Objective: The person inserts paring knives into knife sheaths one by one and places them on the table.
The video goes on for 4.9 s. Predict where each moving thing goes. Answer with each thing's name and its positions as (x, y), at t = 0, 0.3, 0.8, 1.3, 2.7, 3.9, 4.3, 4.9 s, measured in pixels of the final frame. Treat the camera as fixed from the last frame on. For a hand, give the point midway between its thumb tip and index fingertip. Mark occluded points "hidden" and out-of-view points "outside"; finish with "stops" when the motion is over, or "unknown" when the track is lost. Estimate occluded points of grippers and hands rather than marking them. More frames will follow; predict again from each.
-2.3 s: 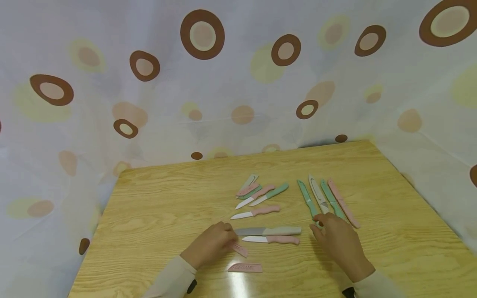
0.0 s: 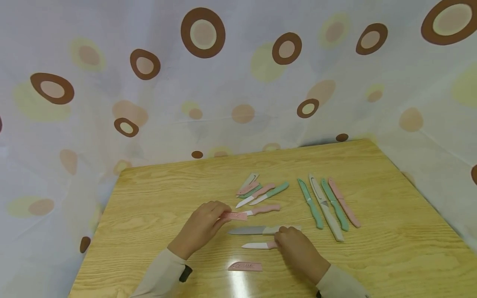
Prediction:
pink paring knife: (271, 245) (271, 246) (270, 231) (273, 217) (262, 225) (355, 202) stops
pink knife sheath: (233, 216) (233, 216) (231, 216) (230, 215) (240, 223) (344, 188) stops
left hand: (236, 214) (236, 214) (234, 214) (234, 214) (242, 219) (250, 252) (250, 254) (250, 248)
right hand: (280, 243) (281, 243) (282, 230) (286, 218) (271, 224) (360, 205) (358, 208) (349, 197)

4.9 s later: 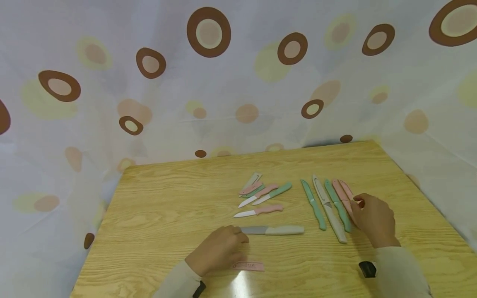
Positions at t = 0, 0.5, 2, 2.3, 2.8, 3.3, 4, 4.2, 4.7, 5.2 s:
pink paring knife: (259, 211) (259, 211) (258, 211) (258, 212) (257, 212) (257, 203) (271, 213) (274, 216) (272, 218) (266, 217)
pink knife sheath: (248, 266) (250, 265) (234, 212) (235, 213) (234, 215) (234, 216) (234, 214) (233, 214) (234, 215) (240, 216)
left hand: (253, 248) (255, 264) (239, 211) (240, 212) (238, 214) (239, 215) (238, 213) (238, 213) (237, 213) (245, 214)
right hand: (353, 199) (320, 228) (278, 208) (273, 208) (269, 210) (269, 203) (282, 213) (286, 216) (285, 215) (280, 215)

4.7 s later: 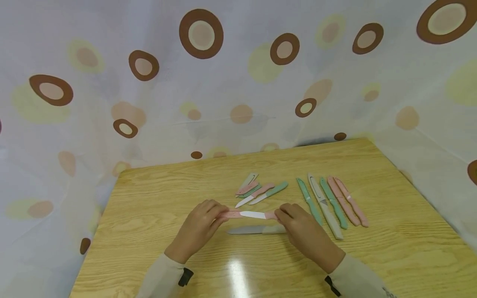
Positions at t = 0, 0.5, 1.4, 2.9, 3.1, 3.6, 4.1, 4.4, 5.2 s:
pink paring knife: (268, 216) (262, 216) (264, 220) (357, 198) stops
pink knife sheath: (230, 214) (236, 216) (244, 219) (345, 185) stops
pink knife sheath: (247, 187) (247, 187) (247, 187) (247, 187) (247, 187) (247, 187) (249, 188) (248, 180) (234, 193)
left hand: (234, 213) (241, 214) (247, 213) (243, 212) (246, 196) (250, 189) (250, 189) (250, 182) (234, 196)
right hand: (281, 214) (277, 214) (277, 216) (357, 198) (345, 204) (328, 229) (321, 235) (316, 234) (277, 199)

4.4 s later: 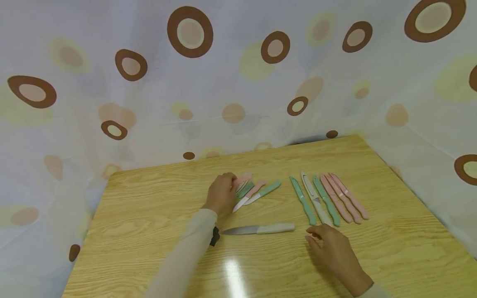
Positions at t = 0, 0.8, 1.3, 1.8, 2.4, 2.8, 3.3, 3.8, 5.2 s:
pink paring knife: (249, 196) (249, 196) (247, 197) (248, 197) (251, 198) (256, 202) (256, 202) (255, 197) (261, 200)
pink knife sheath: (241, 180) (226, 195) (220, 200) (218, 204) (218, 204) (218, 204) (218, 204) (219, 205) (223, 208)
green paring knife: (262, 193) (262, 193) (262, 193) (262, 193) (265, 198) (270, 205) (271, 206) (268, 203) (269, 199)
left hand: (243, 182) (227, 197) (222, 203) (220, 207) (220, 206) (220, 206) (220, 207) (220, 207) (224, 208)
right hand: (309, 233) (271, 198) (257, 193) (255, 195) (259, 193) (260, 195) (261, 198) (262, 195) (272, 198)

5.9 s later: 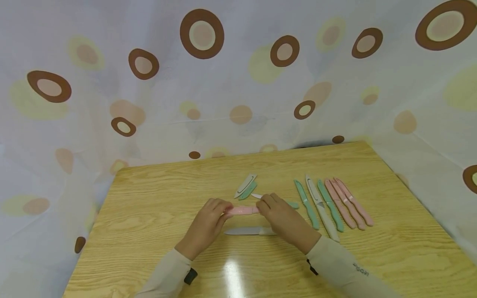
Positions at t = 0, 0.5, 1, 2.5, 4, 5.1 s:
pink paring knife: (259, 210) (295, 206) (367, 199) stops
pink knife sheath: (238, 211) (278, 199) (355, 186) stops
green knife sheath: (248, 191) (248, 191) (248, 191) (251, 189) (235, 189) (233, 195)
left hand: (239, 210) (237, 208) (233, 213) (252, 193) (236, 191) (234, 196)
right hand: (269, 208) (300, 205) (368, 201) (333, 227) (288, 201) (281, 199)

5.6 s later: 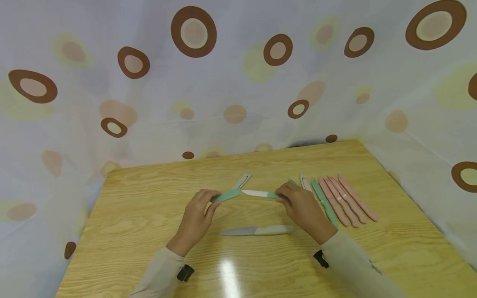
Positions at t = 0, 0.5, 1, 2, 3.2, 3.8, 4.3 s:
green paring knife: (271, 195) (265, 199) (268, 198) (258, 207) (366, 194) (365, 195) (360, 189)
green knife sheath: (227, 196) (231, 200) (228, 199) (239, 207) (353, 181) stops
left hand: (227, 197) (229, 200) (227, 199) (238, 206) (241, 204) (238, 206) (242, 193)
right hand: (279, 196) (276, 198) (278, 199) (267, 205) (367, 197) (368, 198) (352, 193)

